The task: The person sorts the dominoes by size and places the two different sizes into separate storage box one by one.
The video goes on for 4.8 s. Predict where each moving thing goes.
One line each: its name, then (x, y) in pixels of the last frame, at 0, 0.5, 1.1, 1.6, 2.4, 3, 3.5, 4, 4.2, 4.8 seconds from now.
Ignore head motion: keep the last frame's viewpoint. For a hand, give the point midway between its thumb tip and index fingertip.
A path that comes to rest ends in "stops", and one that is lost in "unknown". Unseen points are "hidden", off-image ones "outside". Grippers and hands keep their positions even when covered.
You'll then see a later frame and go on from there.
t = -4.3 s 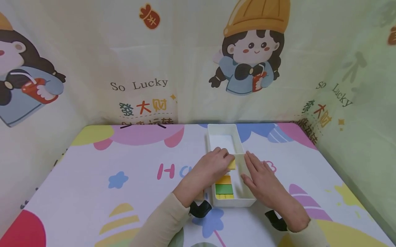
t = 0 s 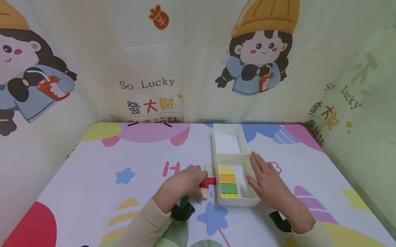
large plain wooden domino: (203, 193) (204, 196) hidden hidden hidden (206, 188) (208, 173) (218, 169) (226, 171) (241, 184)
left hand: (202, 195) (203, 201) (206, 207) (210, 199) (208, 197) (206, 188) (210, 172) (222, 169) (230, 172) (243, 184)

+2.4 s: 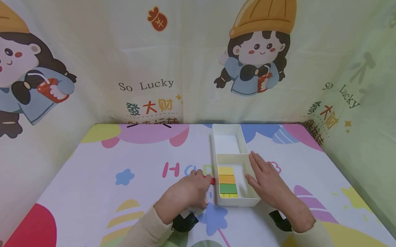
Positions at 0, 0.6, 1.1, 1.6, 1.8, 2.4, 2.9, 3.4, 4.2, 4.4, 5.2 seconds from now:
large plain wooden domino: hidden (205, 188) (206, 173) (217, 169) (225, 171) (240, 184) (243, 190) stops
left hand: (207, 197) (205, 188) (209, 172) (221, 169) (229, 172) (242, 184) (246, 190) (246, 192) (243, 193) (242, 189) (216, 162)

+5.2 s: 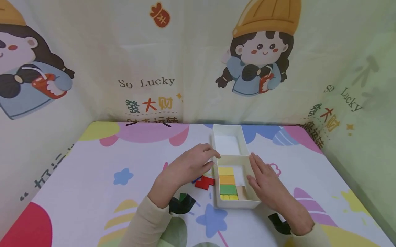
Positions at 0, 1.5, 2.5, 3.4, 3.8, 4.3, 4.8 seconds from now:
small blue domino: (196, 180) (197, 174) (198, 172) (199, 169) (201, 166) (206, 156) (222, 145)
left hand: (216, 163) (195, 176) (199, 177) (200, 174) (202, 170) (208, 160) (223, 149)

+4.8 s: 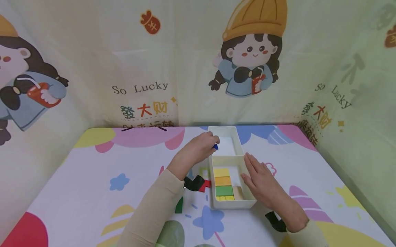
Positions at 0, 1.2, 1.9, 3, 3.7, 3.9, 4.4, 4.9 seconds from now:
small blue domino: (215, 147) (222, 153) hidden hidden hidden hidden hidden hidden
left hand: (217, 150) (222, 157) (219, 158) (214, 146) (201, 169) (202, 175) (206, 181) (208, 183)

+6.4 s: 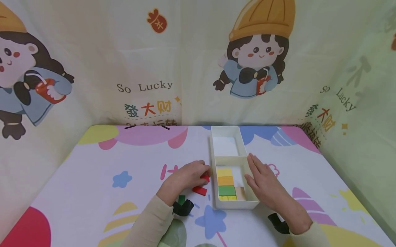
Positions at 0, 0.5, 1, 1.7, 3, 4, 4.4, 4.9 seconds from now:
small red domino: (205, 178) (205, 175) (204, 165) (209, 152) (231, 148) (225, 154) (223, 154) (221, 155)
left hand: (209, 183) (209, 179) (208, 170) (212, 157) (231, 152) (223, 156) (224, 156) (228, 154)

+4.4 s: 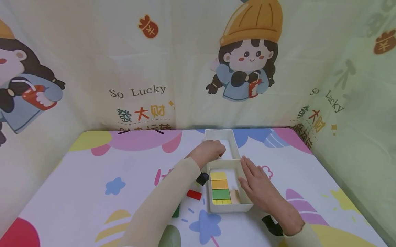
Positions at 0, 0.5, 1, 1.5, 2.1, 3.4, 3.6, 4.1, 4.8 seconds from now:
left hand: (218, 158) (221, 157) (217, 153) (207, 157) (196, 171) (196, 199) (195, 198) (198, 198) (198, 194)

